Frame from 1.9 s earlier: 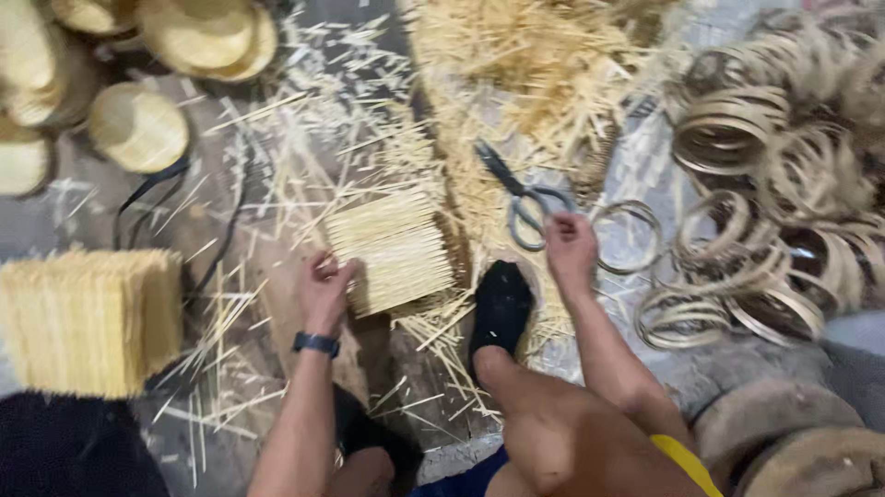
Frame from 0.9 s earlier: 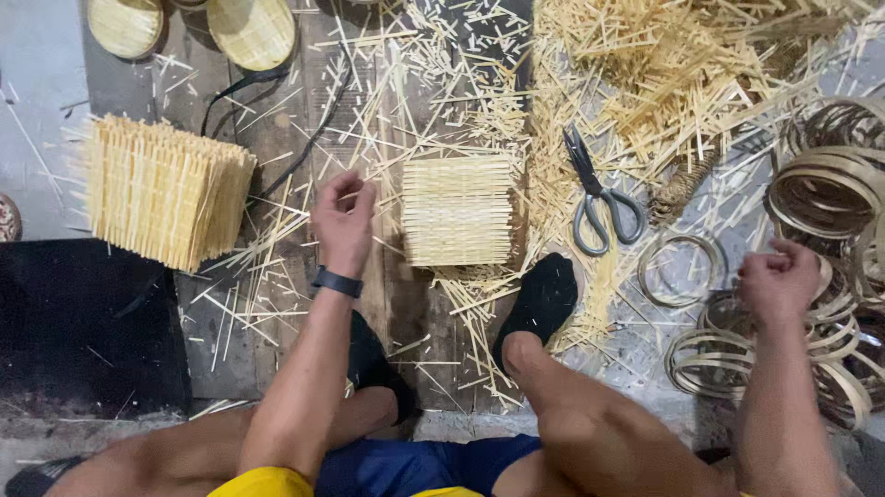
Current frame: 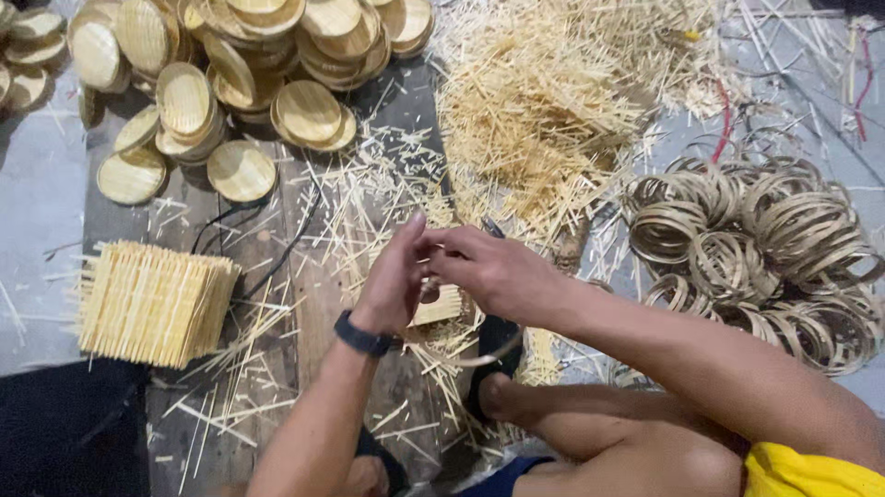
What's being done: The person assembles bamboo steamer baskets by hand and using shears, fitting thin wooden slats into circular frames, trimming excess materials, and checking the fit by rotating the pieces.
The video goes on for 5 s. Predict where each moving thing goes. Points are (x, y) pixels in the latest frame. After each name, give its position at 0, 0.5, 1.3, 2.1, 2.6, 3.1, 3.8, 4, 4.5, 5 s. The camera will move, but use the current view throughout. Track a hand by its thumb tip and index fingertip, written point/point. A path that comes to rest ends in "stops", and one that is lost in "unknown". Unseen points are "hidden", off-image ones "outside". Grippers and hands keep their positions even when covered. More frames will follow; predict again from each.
woven bamboo mat: (437, 297) (437, 297) (437, 297) (437, 297) (437, 297) (437, 297) (437, 297) (437, 297) (437, 297) (431, 270)
bamboo ring: (463, 311) (443, 278) (416, 261) (421, 271) (423, 276) (418, 270) (420, 273) (420, 272) (420, 279) (429, 275)
left hand: (415, 216)/(439, 243) (373, 185)/(389, 241) (373, 230)/(381, 243) (390, 278)/(381, 276) (393, 283)/(388, 289) (389, 277)/(382, 273) (392, 281)/(383, 275) (391, 281)/(384, 278) (394, 274)/(387, 268) (417, 245)/(417, 243)
right hand: (450, 275)/(438, 262) (410, 239)/(407, 228) (440, 229)/(437, 234) (447, 257)/(459, 250) (448, 264)/(460, 263) (445, 258)/(450, 253) (444, 258)/(450, 254) (446, 260)/(452, 256) (445, 263)/(452, 260) (423, 306)/(425, 315)

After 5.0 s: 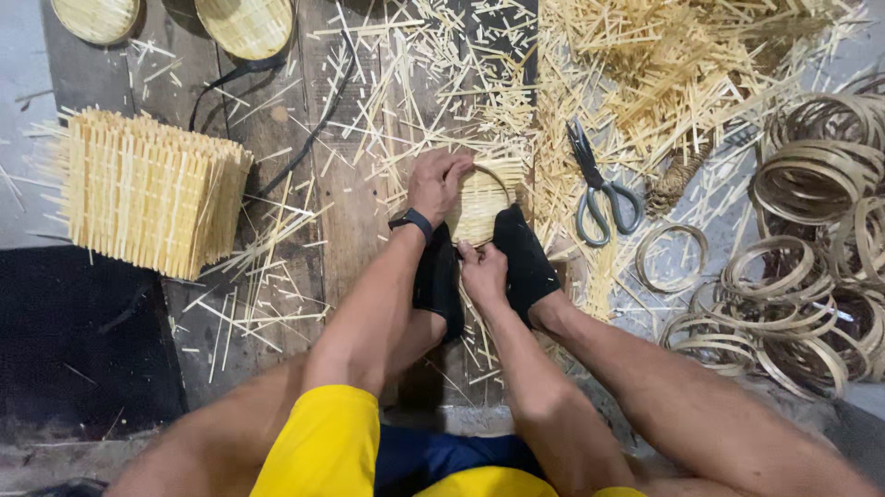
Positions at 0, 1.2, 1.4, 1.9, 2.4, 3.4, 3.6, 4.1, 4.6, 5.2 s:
metal shears: (597, 186) (597, 186) (597, 186) (569, 189) (575, 221) (563, 223) (539, 228) (527, 210) (534, 210) (535, 210)
woven bamboo mat: (478, 202) (472, 200) (491, 233) (460, 228) (470, 201) (466, 198) (474, 198) (480, 201) (483, 205) (481, 210)
bamboo ring: (474, 207) (470, 198) (487, 226) (456, 232) (464, 203) (461, 202) (468, 202) (473, 203) (474, 207) (473, 212)
round wooden mold with handle: hidden (469, 214) (494, 238) (462, 231) (464, 204) (462, 207) (470, 207) (475, 206) (476, 210) (476, 214)
left hand: (465, 167)/(466, 163) (471, 176)/(467, 156) (480, 220)/(482, 211) (464, 281)/(465, 273) (467, 230)/(464, 183) (474, 234)/(466, 198) (484, 228)/(476, 198) (490, 230)/(484, 200) (485, 234)/(479, 195) (470, 233)/(473, 191)
right hand: (460, 242)/(461, 250) (595, 160)/(605, 167) (663, 213)/(684, 210) (576, 232)/(595, 208) (570, 255)/(582, 245) (543, 249)/(552, 251) (543, 251)/(565, 234) (539, 230)/(565, 217) (551, 225)/(568, 218) (547, 225)/(570, 214)

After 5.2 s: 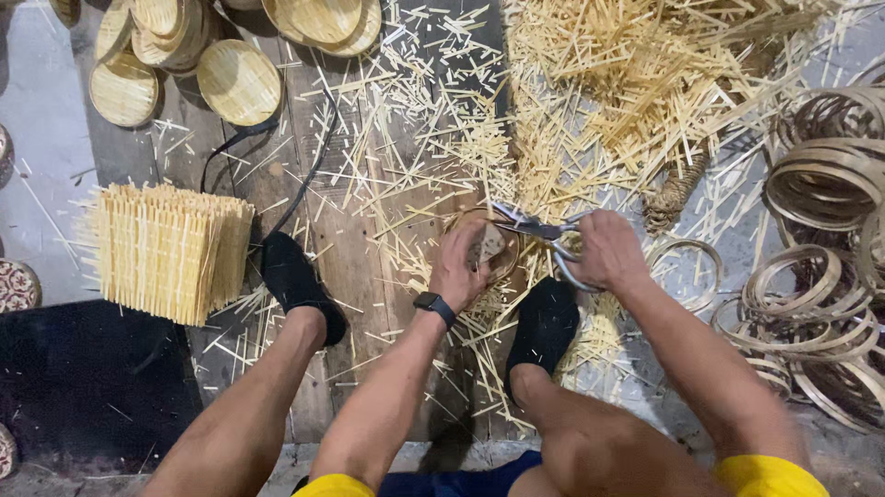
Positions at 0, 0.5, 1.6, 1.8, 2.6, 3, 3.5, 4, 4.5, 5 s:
metal shears: (550, 233) (542, 235) (546, 233) (544, 234) (550, 229) (594, 198) (588, 205) stops
woven bamboo mat: (480, 243) (475, 244) (468, 241) (471, 243) (476, 250) (480, 253) (489, 267) (482, 253) (472, 264) (393, 225)
bamboo ring: (480, 243) (475, 244) (468, 241) (471, 243) (476, 250) (480, 253) (489, 267) (482, 253) (472, 264) (393, 225)
round wooden mold with handle: (483, 244) (477, 246) (474, 245) (475, 246) (478, 255) (480, 260) (486, 271) (480, 252) (485, 261) (504, 268)
left hand: (479, 263)/(476, 222) (495, 264)/(487, 224) (487, 267)/(470, 226) (479, 272)/(476, 226) (476, 278)/(496, 247) (462, 226)/(456, 219) (461, 233)/(464, 228) (452, 258)/(456, 257) (469, 247)/(467, 227) (353, 190)/(360, 200)
right hand: (564, 248)/(590, 235) (552, 253)/(580, 233) (560, 250)/(582, 232) (560, 256)/(581, 239) (571, 245)/(588, 246) (571, 241)/(597, 219) (513, 250)/(516, 252) (515, 256)/(514, 263) (476, 279)/(489, 260) (520, 272)/(519, 264)

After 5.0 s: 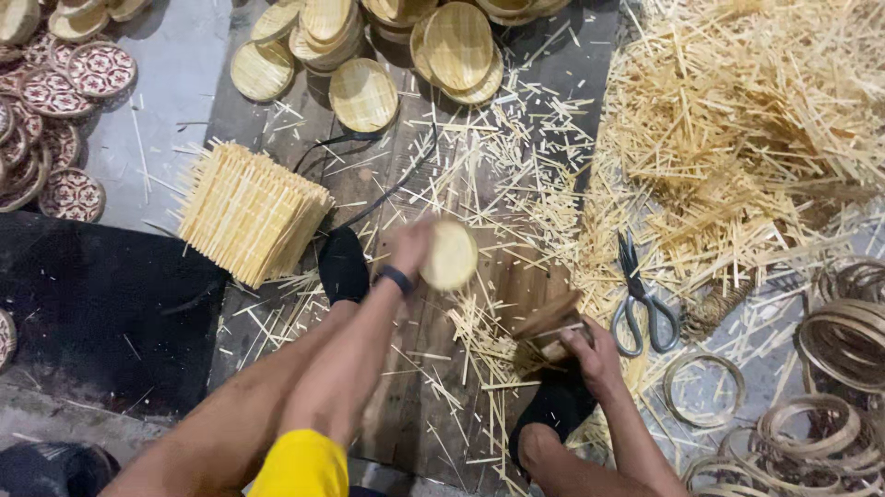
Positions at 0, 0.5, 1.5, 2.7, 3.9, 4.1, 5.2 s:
round wooden mold with handle: (549, 324) (525, 314) (508, 293) (519, 302) (519, 302) (519, 302) hidden
woven bamboo mat: hidden hidden (250, 195) (291, 178) (265, 128) (500, 240) (544, 309)
left hand: (425, 214)/(425, 225) (483, 232)/(477, 245) (233, 208)/(224, 235) (262, 206)/(246, 211) (284, 165)/(283, 154) (481, 296)/(491, 285) (470, 277)/(453, 258)
right hand: (567, 331)/(563, 325) (560, 320)/(546, 315) (554, 306)/(546, 320) (555, 315)/(547, 323) (564, 313)/(554, 318) (591, 300)/(567, 298) (684, 352)/(701, 352)

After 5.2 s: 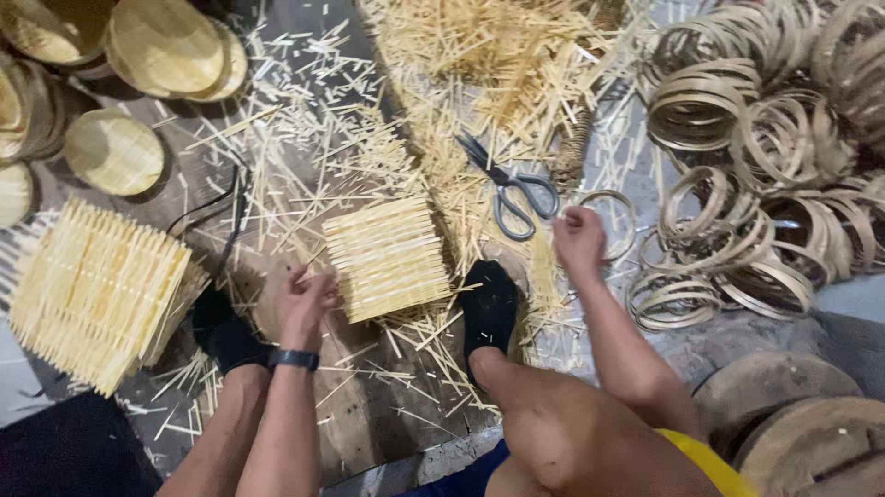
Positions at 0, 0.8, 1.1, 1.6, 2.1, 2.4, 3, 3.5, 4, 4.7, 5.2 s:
bamboo ring: hidden (678, 206) (668, 217) (618, 205) (480, 387) (431, 417) (356, 293) (373, 311) (390, 254) (398, 258) (402, 264)
left hand: (330, 277)/(308, 267) (303, 279)/(295, 272) (304, 271)/(296, 264) (552, 284)/(553, 245) (387, 336)/(415, 326) (307, 299)/(359, 366) (263, 276)/(299, 277) (313, 258)/(309, 288) (343, 253)/(343, 249) (362, 263)/(352, 259) (366, 265)/(356, 261)
right hand: (550, 223)/(563, 214) (643, 223)/(657, 218) (629, 223)/(638, 223) (597, 220)/(596, 219) (443, 350)/(438, 324) (378, 393)/(365, 388) (401, 240)/(384, 244) (390, 246)/(413, 290) (428, 236)/(434, 230) (429, 239)/(434, 231) (432, 244)/(437, 234)

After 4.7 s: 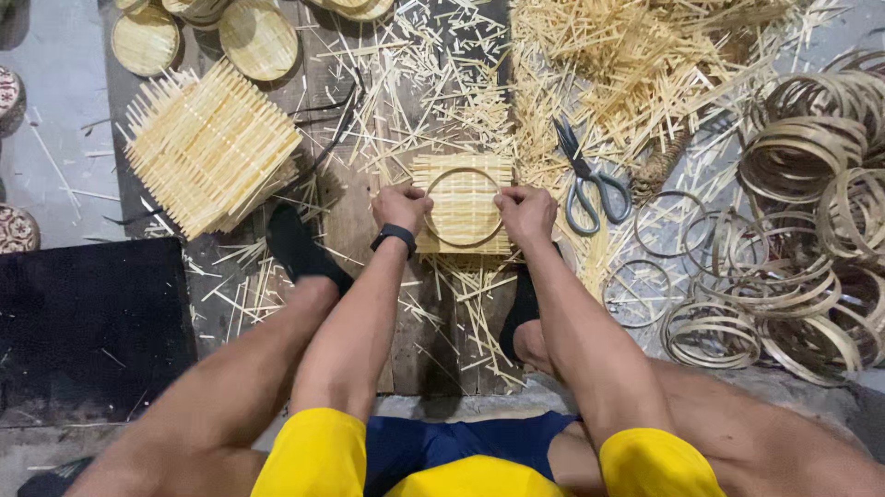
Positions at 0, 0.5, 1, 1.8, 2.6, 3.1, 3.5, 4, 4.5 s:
metal shears: (585, 174) (585, 174) (585, 174) (585, 174) (585, 174) (585, 174) (579, 186) (559, 209) (545, 224)
left hand: (427, 202)/(420, 196) (429, 207)/(420, 201) (432, 208)/(423, 203) (474, 169)/(472, 165) (464, 178)/(463, 173) (449, 240)/(455, 230) (484, 206)/(454, 170) (484, 221)/(460, 179) (479, 222)/(467, 180)
right hand: (499, 197)/(505, 192) (501, 203)/(507, 195) (502, 205)/(507, 200) (467, 241)/(467, 261) (526, 170)/(533, 184) (619, 216)/(629, 209) (580, 229)/(593, 211) (532, 233)/(540, 236) (532, 242)/(555, 249)

